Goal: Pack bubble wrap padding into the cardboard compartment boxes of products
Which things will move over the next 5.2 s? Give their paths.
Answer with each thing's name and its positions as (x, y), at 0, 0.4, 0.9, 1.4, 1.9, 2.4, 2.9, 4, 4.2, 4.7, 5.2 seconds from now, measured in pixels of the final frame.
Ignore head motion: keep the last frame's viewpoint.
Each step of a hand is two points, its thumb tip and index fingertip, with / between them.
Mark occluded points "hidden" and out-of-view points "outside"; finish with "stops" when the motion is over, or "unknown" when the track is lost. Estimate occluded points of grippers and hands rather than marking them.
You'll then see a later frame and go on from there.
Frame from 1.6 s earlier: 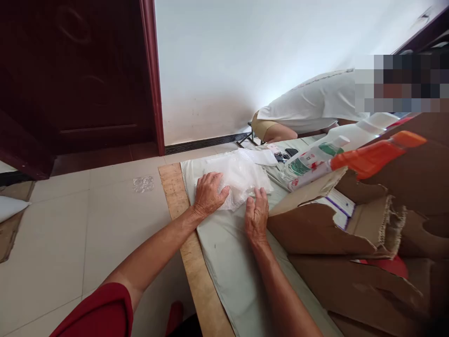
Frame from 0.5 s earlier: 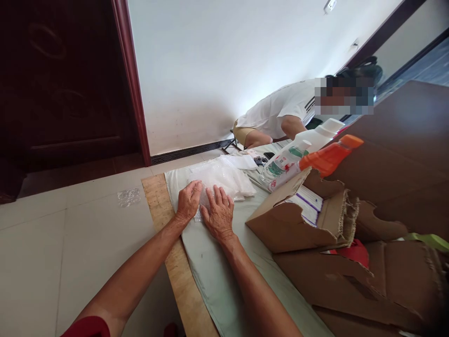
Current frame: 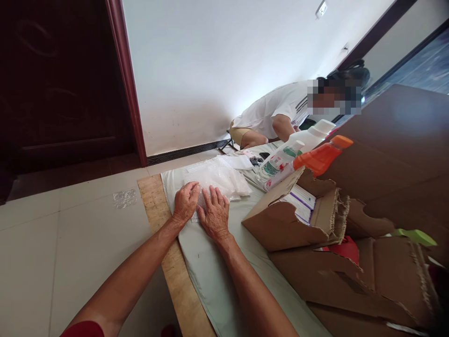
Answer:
pale green tablecloth: (228, 276) (228, 276) (227, 277) (229, 280) (233, 290) (234, 289) (235, 289) (233, 288) (234, 288) (230, 297) (267, 304)
left hand: (196, 185)/(201, 184) (198, 190)/(202, 185) (170, 181)/(171, 177) (167, 175)/(162, 177) (165, 173)/(160, 179) (168, 174)/(164, 175) (160, 174)/(156, 175) (144, 175)/(141, 174) unknown

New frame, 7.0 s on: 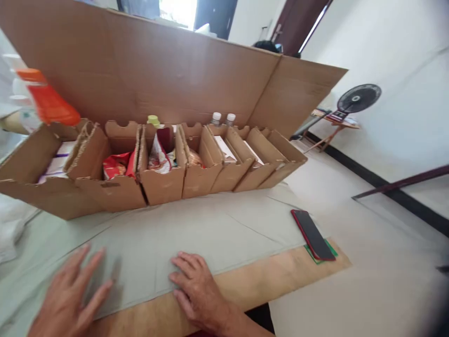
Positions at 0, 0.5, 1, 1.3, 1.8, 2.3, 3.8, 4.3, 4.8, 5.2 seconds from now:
cardboard box of red snack packets: (284, 157) (284, 157) (284, 157) (292, 171) (310, 212) (283, 208) (252, 189) stops
bubble wrap strip: hidden hidden hidden hidden hidden hidden hidden outside (34, 301) (161, 283)
left hand: (115, 283)/(118, 254) (200, 269)/(216, 249) (192, 271)/(210, 256) (197, 272)/(210, 255) (203, 274)/(210, 258) (243, 264)/(235, 230) (208, 328)/(217, 311) outside (69, 313)/(70, 324) (184, 291)/(173, 299)
right hand: (176, 293)/(168, 280) (257, 292)/(241, 287) (298, 172)/(292, 160) (301, 180)/(292, 182) (297, 182)/(284, 183) (311, 208)/(294, 203) unknown

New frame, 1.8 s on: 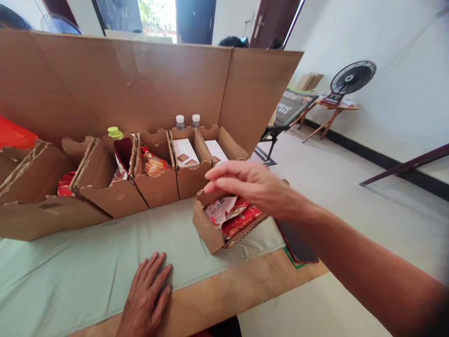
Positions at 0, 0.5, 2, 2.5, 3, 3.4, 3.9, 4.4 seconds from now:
cardboard box of red snack packets: (235, 215) (234, 210) (209, 192) stops
bubble wrap strip: hidden hidden hidden outside outside (96, 301) (124, 300) (142, 291)
left hand: (163, 286)/(171, 268) (203, 273)/(190, 237) outside/(164, 329) outside outside (112, 310)/(106, 319) (50, 302)/(67, 300) (74, 288)/(75, 263)
right hand: (222, 183)/(212, 185) (274, 207)/(261, 202) unknown

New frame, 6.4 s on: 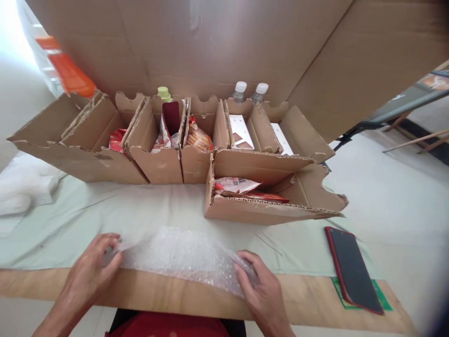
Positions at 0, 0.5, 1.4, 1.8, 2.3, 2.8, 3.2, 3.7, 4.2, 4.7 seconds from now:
bubble wrap strip: (182, 255) (186, 271) (177, 230) (173, 231) (170, 231) (173, 241) (166, 260) (186, 288) (238, 229) (279, 181)
left hand: (120, 250)/(117, 251) (175, 195)/(184, 184) (158, 245)/(161, 223) (149, 278)/(161, 254) (154, 254)/(159, 238) (157, 243)/(161, 231) (149, 275)/(158, 252) (182, 295)/(190, 271) (218, 211)/(239, 205) (216, 210)/(235, 210)
right hand: (238, 264)/(235, 255) (197, 329)/(201, 288) (195, 283)/(189, 268) (183, 269)/(172, 265) (180, 267)/(169, 258) (177, 263)/(172, 248) (173, 267)/(173, 255) (197, 297)/(195, 277) unknown

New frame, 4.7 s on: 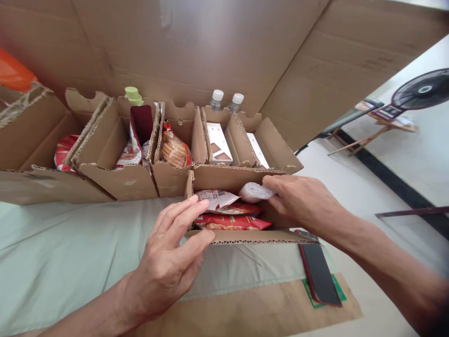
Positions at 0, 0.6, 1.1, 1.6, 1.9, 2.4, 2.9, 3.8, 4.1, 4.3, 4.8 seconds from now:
cardboard box of red snack packets: (249, 208) (249, 208) (249, 208) (249, 208) (247, 226) (243, 268) (202, 285) outside outside (367, 205) (304, 167)
bubble wrap strip: (255, 193) (245, 198) (242, 200) (247, 197) (250, 213) (251, 235) (226, 263) outside hidden hidden hidden
left hand: (192, 236)/(213, 237) (192, 239)/(214, 238) (195, 240)/(216, 238) (196, 242)/(177, 199) (189, 256)/(177, 219) (162, 285)/(154, 231) (137, 309)/(140, 266) (229, 272)/(225, 235) (211, 269)/(217, 244) (211, 270)/(221, 247) (212, 271)/(225, 258)
right hand: (271, 193)/(269, 197) (255, 199)/(252, 199) (253, 197)/(249, 199) (282, 236)/(281, 213) (257, 256)/(254, 251) (249, 287)/(247, 275) outside/(264, 264) outside (413, 324)/outside (355, 221)/outside (277, 192)/(325, 185)

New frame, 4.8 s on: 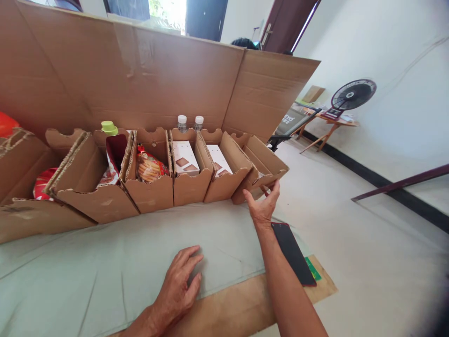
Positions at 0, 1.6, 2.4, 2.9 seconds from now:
cardboard box of red snack packets: (257, 167) (247, 166) stops
cardboard box with white carton: (224, 166) (260, 298) (161, 236) (169, 233)
left hand: (194, 274)/(204, 258) (191, 275)/(186, 238) (124, 282)/(115, 256) (116, 282)/(106, 255)
right hand: (243, 191)/(277, 179) outside/(302, 326) (160, 261)/(164, 226) (192, 280)/(188, 235)

